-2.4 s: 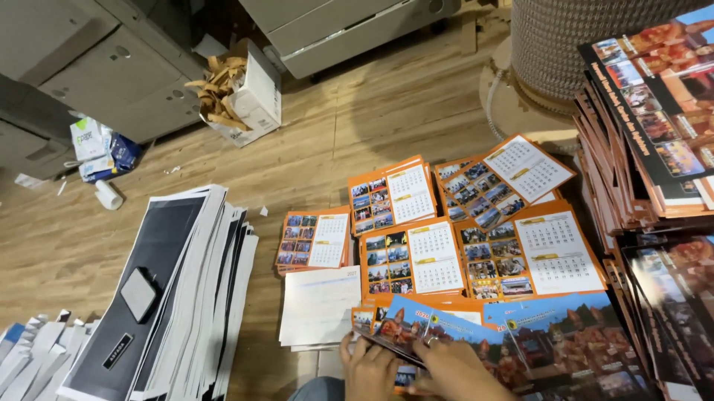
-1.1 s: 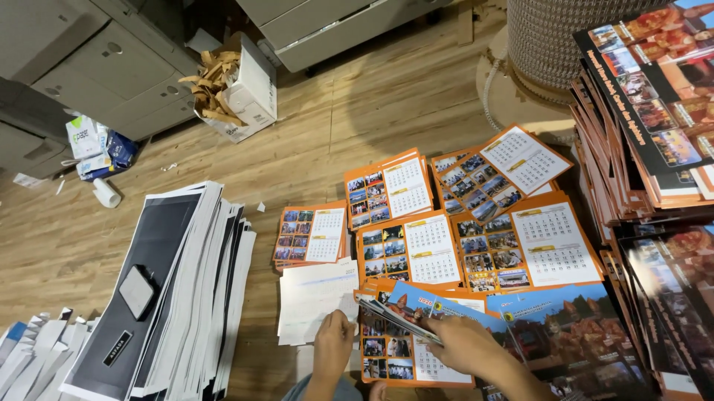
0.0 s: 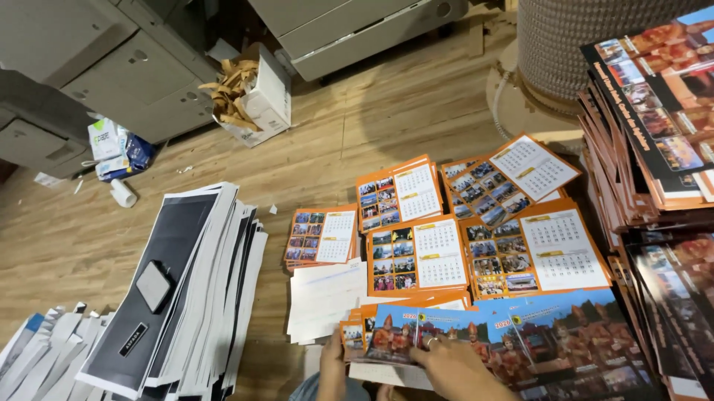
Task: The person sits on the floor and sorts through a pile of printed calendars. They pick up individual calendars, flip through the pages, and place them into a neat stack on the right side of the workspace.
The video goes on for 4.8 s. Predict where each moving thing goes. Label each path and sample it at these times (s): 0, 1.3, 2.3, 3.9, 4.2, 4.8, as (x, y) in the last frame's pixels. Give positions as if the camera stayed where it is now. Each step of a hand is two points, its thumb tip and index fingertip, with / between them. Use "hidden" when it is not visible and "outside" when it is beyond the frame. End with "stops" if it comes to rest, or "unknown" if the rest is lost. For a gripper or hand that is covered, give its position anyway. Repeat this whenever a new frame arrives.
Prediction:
set of calendar pages with blue cover: (415, 336) (400, 312) (412, 326) outside stops
left hand: (335, 327)/(353, 332) (346, 329)/(334, 351) (395, 340)/(375, 322) unknown
right hand: (431, 367)/(412, 353) (456, 308)/(460, 299) (465, 319)/(469, 289) (474, 377)/(477, 381) outside (527, 382)/(517, 361)

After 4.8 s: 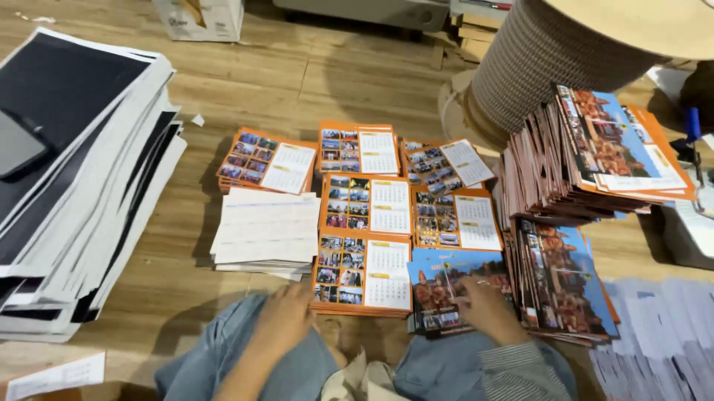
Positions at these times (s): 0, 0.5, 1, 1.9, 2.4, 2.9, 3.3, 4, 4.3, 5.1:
set of calendar pages with blue cover: (460, 290) (453, 291) (452, 285) (467, 201) (455, 204) (452, 208) (457, 208) (480, 191) (485, 197) (463, 207)
left hand: (311, 312)/(311, 297) (309, 299)/(305, 287) (310, 298)/(307, 294) (431, 256)/(433, 240) (417, 257)/(424, 250) (442, 250)/(444, 246) (447, 238)/(448, 238) (457, 188)/(452, 167) (427, 196)/(428, 196) (432, 230)/(430, 199)
right hand: (460, 306)/(454, 292) (442, 331)/(438, 284) (450, 312)/(442, 295) (498, 221)/(506, 212) (493, 223)/(490, 216) (486, 226)/(484, 215) (490, 224)/(485, 215) (537, 213)/(541, 197) (536, 219)/(543, 202) (509, 216)/(496, 202)

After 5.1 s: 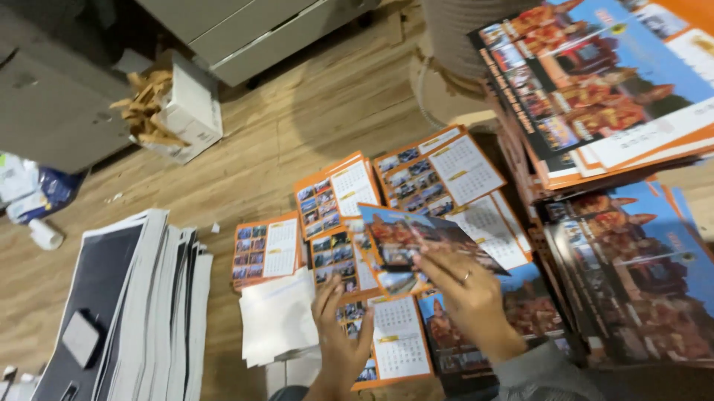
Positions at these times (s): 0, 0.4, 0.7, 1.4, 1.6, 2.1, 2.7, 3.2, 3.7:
set of calendar pages with blue cover: (424, 243) (380, 328) (375, 333) (370, 331) (358, 322) (441, 209) (373, 235) (377, 224) (429, 185)
left hand: (368, 309)/(341, 284) (337, 385)/(351, 369) (336, 388)/(338, 388) (335, 362)/(325, 364) (267, 338)/(265, 330) (353, 298)/(348, 278) (354, 306)/(358, 307) (312, 234)/(302, 210) (319, 230)/(327, 222)
right hand: (440, 272)/(416, 259) (385, 371)/(349, 356) (370, 370)/(362, 353) (367, 368)/(365, 358) (371, 338)/(369, 342) (450, 233)/(454, 231) (396, 282)/(380, 263) (403, 259)/(403, 250) (435, 230)/(444, 216)

